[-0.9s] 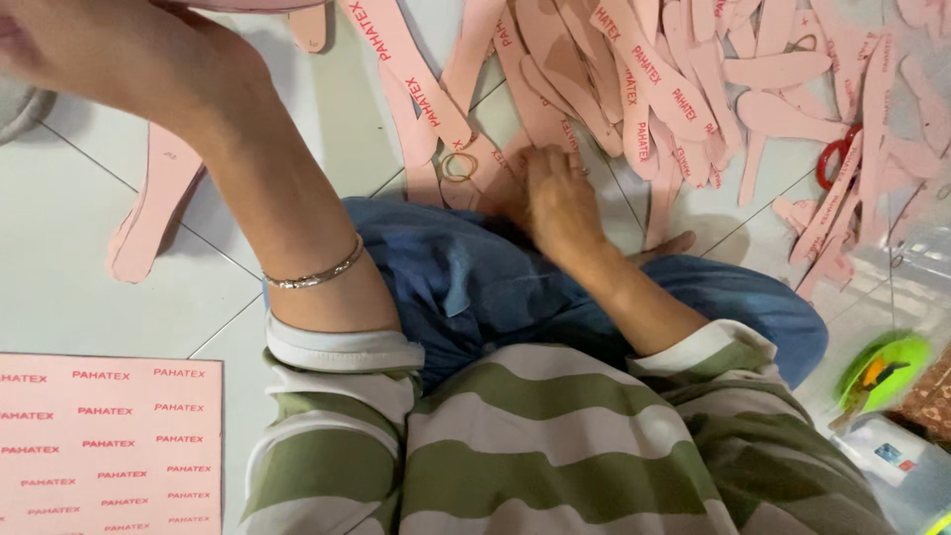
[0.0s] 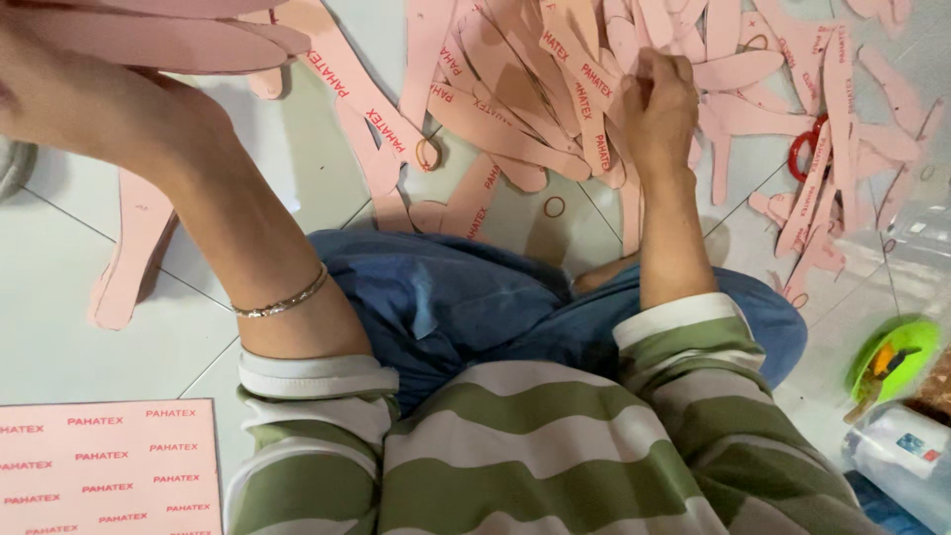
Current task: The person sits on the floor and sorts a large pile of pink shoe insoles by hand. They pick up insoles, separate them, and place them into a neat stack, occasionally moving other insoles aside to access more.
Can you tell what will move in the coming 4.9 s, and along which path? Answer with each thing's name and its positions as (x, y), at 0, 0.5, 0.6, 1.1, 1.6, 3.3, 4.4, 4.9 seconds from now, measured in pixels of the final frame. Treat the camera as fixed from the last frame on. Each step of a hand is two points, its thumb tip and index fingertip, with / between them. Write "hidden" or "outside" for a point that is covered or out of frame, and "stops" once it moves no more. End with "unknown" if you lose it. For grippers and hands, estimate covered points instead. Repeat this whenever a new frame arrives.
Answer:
bundle of pink insoles: (178, 37) (380, 53) (434, 74) (457, 54) (419, 40) hidden hidden hidden
pink insole: (580, 70) (590, 74) (602, 84) (617, 45) (556, 49) hidden hidden hidden
pink insole: (473, 201) (473, 201) (473, 201) (473, 201) (473, 201) (444, 206) (712, 91) hidden
left hand: outside/(37, 13) outside outside (516, 69)/(507, 23) (476, 18)/outside unknown
right hand: (625, 81)/(639, 48) (631, 73)/(640, 46) (646, 52)/(649, 32) (543, 96)/(549, 92) (563, 89)/(597, 23) (460, 226)/(428, 192) (714, 95)/(751, 94) (531, 148)/(558, 101)

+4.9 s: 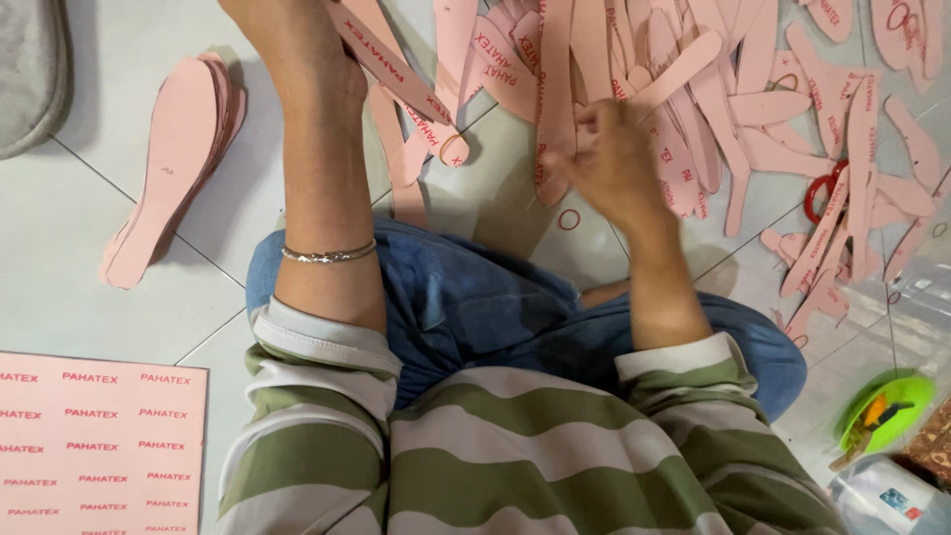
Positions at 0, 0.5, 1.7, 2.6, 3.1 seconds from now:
bundle of pink insoles: hidden (403, 65) (465, 88) (575, 45) (513, 46)
pink insole: (556, 89) (607, 88) hidden hidden hidden
pink insole: hidden hidden (630, 104) (616, 59) (634, 39)
right hand: (551, 159)/(582, 117) (602, 128)/(602, 100) (631, 102)/(672, 73) (607, 135)/(614, 98) (683, 64)/(765, 23)

